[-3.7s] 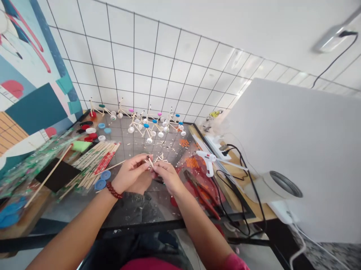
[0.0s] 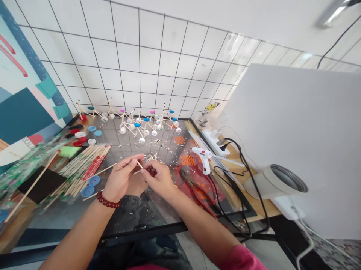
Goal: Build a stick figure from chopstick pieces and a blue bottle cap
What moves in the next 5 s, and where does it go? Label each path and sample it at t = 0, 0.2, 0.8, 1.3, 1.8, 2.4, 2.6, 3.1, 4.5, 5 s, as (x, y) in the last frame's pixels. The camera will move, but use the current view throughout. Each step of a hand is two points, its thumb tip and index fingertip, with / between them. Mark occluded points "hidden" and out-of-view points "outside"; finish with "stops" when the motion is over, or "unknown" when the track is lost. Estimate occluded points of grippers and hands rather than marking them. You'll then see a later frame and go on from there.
black-tipped short stick: (139, 164) (140, 162) (140, 165) (139, 167) (138, 168) (139, 171) (139, 170) (144, 167) (152, 158) (150, 160)
left hand: (140, 158)/(140, 156) (135, 154)/(142, 153) (143, 161)/(137, 160) (144, 163)/(136, 161) (144, 162)/(136, 161) (142, 161)/(136, 164) (144, 162)/(137, 165) (141, 157)/(141, 159) (150, 165)/(145, 162) (149, 165)/(144, 164)
right hand: (139, 170)/(142, 173) (142, 168)/(144, 171) (140, 169)/(142, 173) (135, 172)/(139, 174) (135, 172)/(136, 175) (140, 166)/(140, 173) (134, 173)/(139, 175) (140, 167)/(141, 172) (148, 159)/(152, 162) (146, 161)/(150, 164)

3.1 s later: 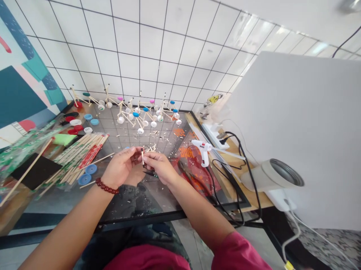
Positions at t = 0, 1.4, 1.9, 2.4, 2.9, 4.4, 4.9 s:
black-tipped short stick: (143, 157) (151, 149) (149, 150) (165, 145) (143, 152) hidden (122, 183)
long wooden chopstick: (87, 185) (87, 185) (87, 185) (87, 185) (87, 185) (130, 164) (116, 172)
left hand: (140, 147)/(140, 149) (149, 155)/(144, 152) (148, 155)/(143, 155) (116, 137)/(114, 143) (147, 156)/(146, 151) (130, 166)/(132, 166) (100, 179)/(102, 174)
right hand: (139, 157)/(140, 163) (147, 149)/(151, 153) (145, 152)/(149, 154) (160, 142)/(165, 147) (142, 155)/(141, 160) (151, 148)/(151, 151) (141, 164)/(140, 168)

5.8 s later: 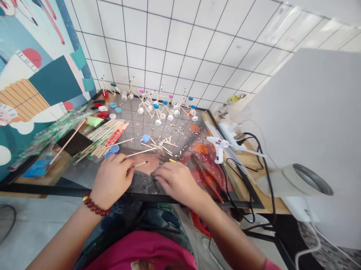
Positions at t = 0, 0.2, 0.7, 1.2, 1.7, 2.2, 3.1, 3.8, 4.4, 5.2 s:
black-tipped short stick: (141, 164) (142, 163) (137, 129) (145, 115) (158, 141) (161, 137) (158, 137) (157, 138) (156, 139) (159, 141)
long wooden chopstick: (137, 153) (137, 153) (126, 155) (144, 150) stops
left hand: (132, 166)/(134, 167) (135, 164)/(136, 170) (136, 130)/(128, 135) (145, 118)/(138, 119) (156, 140)/(153, 137) (161, 139)/(154, 140) (157, 137)/(151, 137) (156, 137)/(150, 137) (152, 137)/(149, 137) (155, 137)/(154, 142)
right hand: (157, 176)/(156, 179) (146, 176)/(146, 178) (142, 153)/(138, 145) (163, 144)/(158, 142) (157, 144)/(154, 142) (159, 139)/(160, 140) (160, 137)/(161, 138) (158, 136)/(160, 140) (158, 138)/(159, 142) (163, 142)/(162, 144)

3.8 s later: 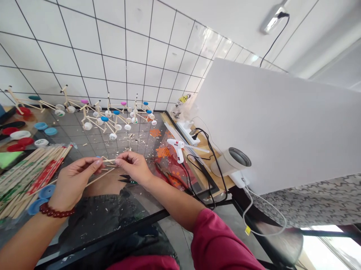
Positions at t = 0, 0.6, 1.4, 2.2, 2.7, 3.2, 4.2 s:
black-tipped short stick: (109, 160) (109, 161) (112, 165) (89, 154) (81, 162) (81, 162) hidden
left hand: (106, 161)/(101, 161) (102, 161)/(102, 160) (104, 163)/(105, 167) (82, 155)/(85, 158) (71, 149)/(73, 149) (100, 146)/(98, 148) (117, 165)/(105, 159)
right hand: (109, 160)/(115, 161) (109, 161)/(114, 164) (117, 163)/(117, 167) (125, 152)/(125, 152) (129, 148)/(128, 151) (134, 143)/(132, 146) (119, 159)/(116, 157)

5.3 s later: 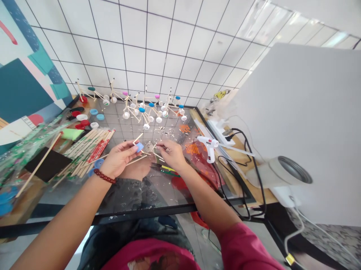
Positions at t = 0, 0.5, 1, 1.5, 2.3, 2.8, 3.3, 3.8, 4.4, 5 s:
blue bottle cap with attached sticks: (139, 147) (125, 137) (136, 144) (139, 149) (138, 146) (119, 135) (126, 138) (135, 144) stops
short chopstick piece: (157, 155) (146, 153) (145, 151) (145, 154) (146, 152) (146, 174) stops
short chopstick piece: (136, 154) (136, 154) (136, 154) (136, 154) (136, 154) (136, 154) (138, 152) (141, 150) (144, 147) (145, 146)
left hand: (143, 148)/(138, 144) (126, 136)/(119, 136) (137, 144)/(135, 141) (144, 155)/(140, 144) (143, 152)/(137, 142) (128, 140)/(120, 132) (129, 138)/(124, 136) (140, 152)/(135, 140) stops
right hand: (158, 147)/(153, 147) (153, 154)/(150, 154) (151, 153)/(146, 153) (149, 153)/(145, 154) (147, 152)/(146, 152) (158, 147)/(155, 148) (140, 151)/(138, 153) (145, 149)/(141, 150) (140, 149)/(146, 146) (141, 148)/(146, 146)

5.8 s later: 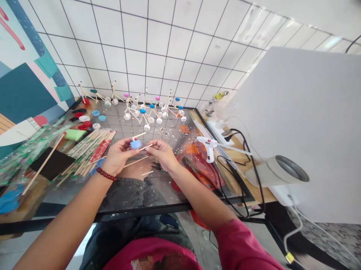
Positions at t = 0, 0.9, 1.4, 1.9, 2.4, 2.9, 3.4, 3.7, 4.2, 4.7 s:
blue bottle cap with attached sticks: (135, 144) (128, 141) (135, 146) (137, 145) (127, 139) (112, 133) (137, 145) stops
short chopstick piece: hidden hidden hidden (143, 151) (141, 160) hidden hidden hidden hidden hidden
left hand: (143, 152)/(136, 140) (128, 137)/(126, 136) (136, 143)/(136, 141) (140, 144)/(137, 141) (125, 134)/(124, 136) (105, 128)/(110, 130) (141, 144)/(136, 141) (144, 154)/(140, 142) stops
right hand: (142, 147)/(146, 147) (170, 140)/(167, 138) (162, 157)/(161, 160) (145, 148)/(151, 144) (157, 152)/(151, 156) (153, 148)/(150, 152) (151, 147)/(145, 149) stops

